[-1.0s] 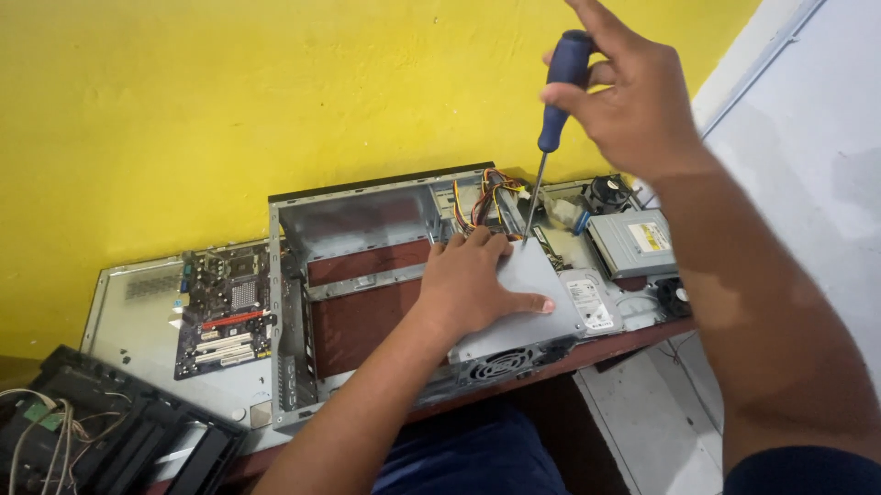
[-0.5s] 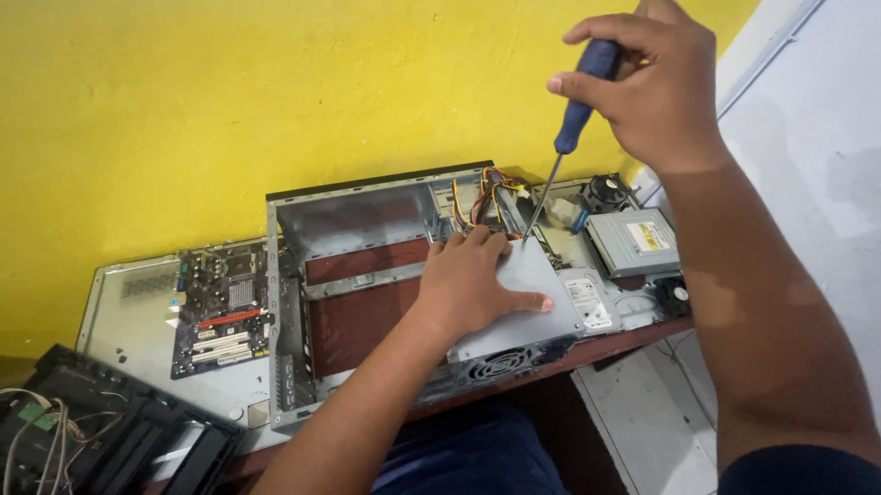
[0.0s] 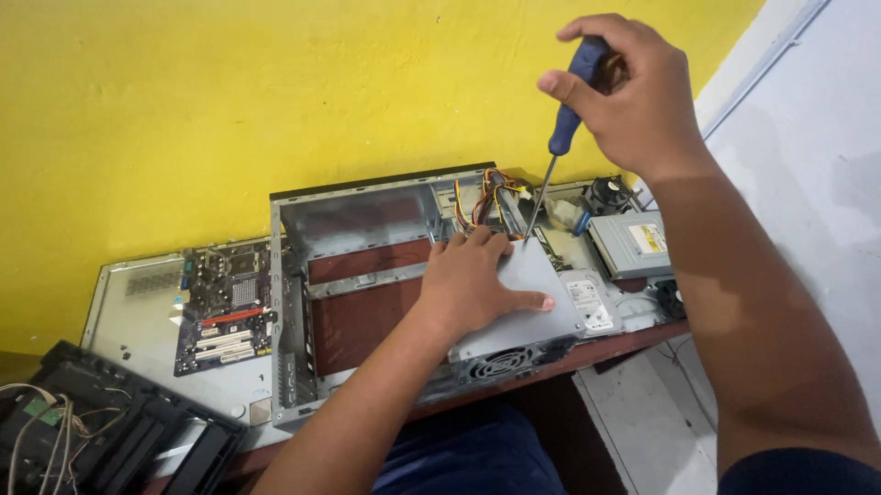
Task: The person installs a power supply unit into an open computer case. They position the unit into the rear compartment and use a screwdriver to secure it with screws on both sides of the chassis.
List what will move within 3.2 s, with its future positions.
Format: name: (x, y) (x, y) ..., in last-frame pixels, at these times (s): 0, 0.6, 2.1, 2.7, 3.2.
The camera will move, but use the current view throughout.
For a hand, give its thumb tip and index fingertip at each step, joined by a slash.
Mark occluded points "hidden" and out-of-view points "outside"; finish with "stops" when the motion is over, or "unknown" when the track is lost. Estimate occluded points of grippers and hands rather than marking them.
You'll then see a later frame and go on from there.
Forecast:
right hand: (551, 69)/(562, 34) (574, 77)/(574, 9) (551, 85)/(594, 41) (567, 101)/(545, 47) (556, 90)/(573, 46)

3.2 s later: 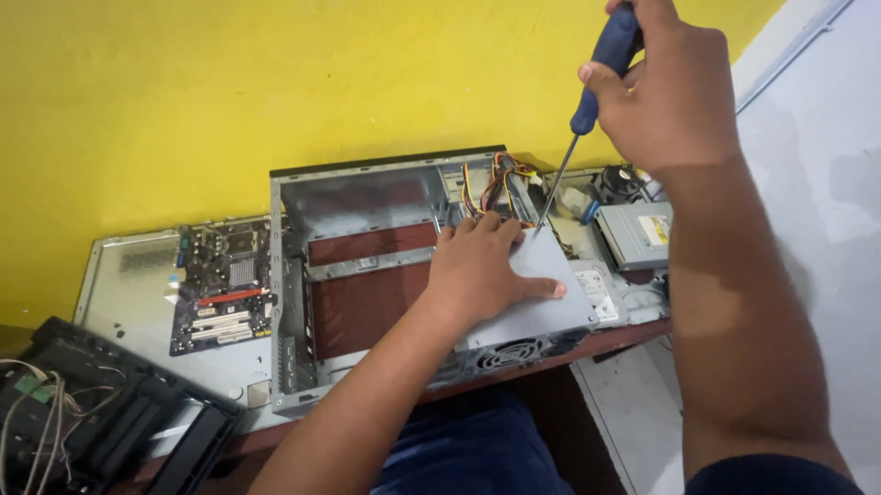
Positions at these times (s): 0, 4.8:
blue-handled screwdriver: (585, 115) (650, 396)
left hand: (565, 287)/(522, 230) (435, 431)/(428, 392)
right hand: (585, 68)/(608, 19) (726, 406)/(730, 375)

